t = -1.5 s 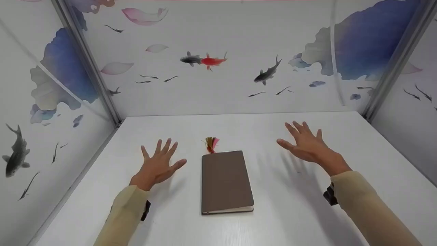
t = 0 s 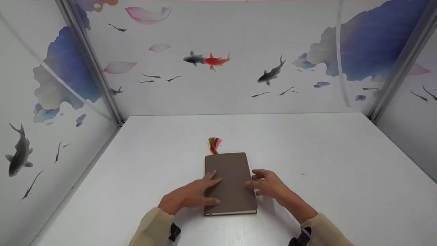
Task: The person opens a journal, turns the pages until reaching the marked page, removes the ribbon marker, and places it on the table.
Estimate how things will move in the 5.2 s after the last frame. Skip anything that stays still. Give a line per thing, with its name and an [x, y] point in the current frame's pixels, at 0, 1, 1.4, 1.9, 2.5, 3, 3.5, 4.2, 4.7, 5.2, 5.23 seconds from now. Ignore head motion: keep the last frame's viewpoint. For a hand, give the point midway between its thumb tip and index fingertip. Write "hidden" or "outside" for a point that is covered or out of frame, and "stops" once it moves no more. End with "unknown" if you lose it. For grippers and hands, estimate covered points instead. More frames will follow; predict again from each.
brown journal: [229, 184] [230, 182] [228, 181] [227, 182] [215, 181] [207, 183] stops
left hand: [224, 189] [225, 188] [223, 181] [215, 161] [197, 160] [180, 181] [195, 192] [214, 190] unknown
right hand: [251, 177] [249, 173] [243, 162] [226, 160] [223, 177] [231, 190] [232, 192] [236, 191] [230, 199] stops

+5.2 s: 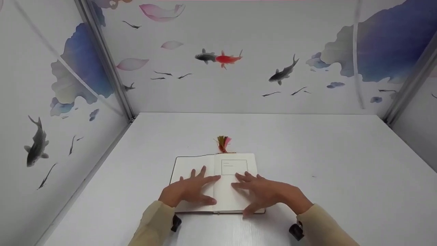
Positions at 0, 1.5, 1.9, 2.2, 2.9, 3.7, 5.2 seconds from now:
right hand: [240, 199] [258, 158] [256, 164] [254, 164] [222, 169] [211, 186] [222, 176]

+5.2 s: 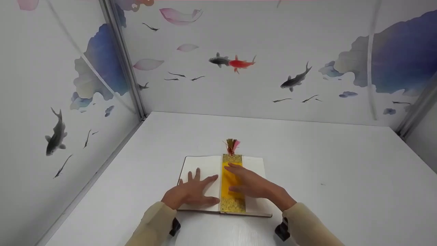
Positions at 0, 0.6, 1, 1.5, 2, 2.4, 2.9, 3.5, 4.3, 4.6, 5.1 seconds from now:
yellow bookmark with red tassel: [233, 183] [232, 183] [231, 184] [235, 184] [251, 157] [276, 142] [287, 157] [290, 173] stops
right hand: [230, 177] [240, 175] [238, 180] [241, 178] [259, 151] [288, 138] [299, 155] [304, 173] [303, 176] [300, 171] [264, 164]

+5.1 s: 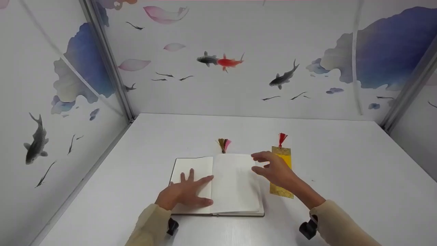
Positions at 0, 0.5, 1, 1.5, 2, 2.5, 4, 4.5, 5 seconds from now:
right hand: [255, 163] [232, 190] [231, 202] [233, 204] [235, 205] [236, 203] [247, 168] [246, 166] [234, 160]

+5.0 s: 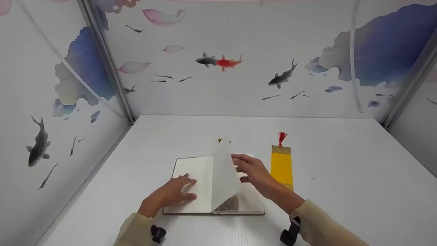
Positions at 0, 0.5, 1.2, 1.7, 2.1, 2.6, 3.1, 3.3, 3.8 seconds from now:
cream bookmark with olive tassel: [230, 204] [230, 204] [230, 204] [230, 204] [230, 204] [230, 204] [226, 183] stops
left hand: [199, 189] [182, 163] [180, 164] [200, 183] [203, 189] stops
right hand: [235, 160] [215, 179] [212, 192] [211, 192] [212, 193] [217, 178] [235, 177] stops

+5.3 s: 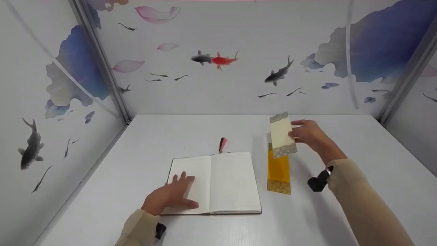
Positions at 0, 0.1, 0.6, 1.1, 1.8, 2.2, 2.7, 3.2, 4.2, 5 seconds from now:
cream bookmark with olive tassel: [283, 135] [289, 129] [298, 155] [308, 165] [305, 173] stops
right hand: [292, 129] [299, 126] [309, 151] [318, 160] [312, 174] [301, 166] [254, 178] [231, 200] [235, 206] [251, 184]

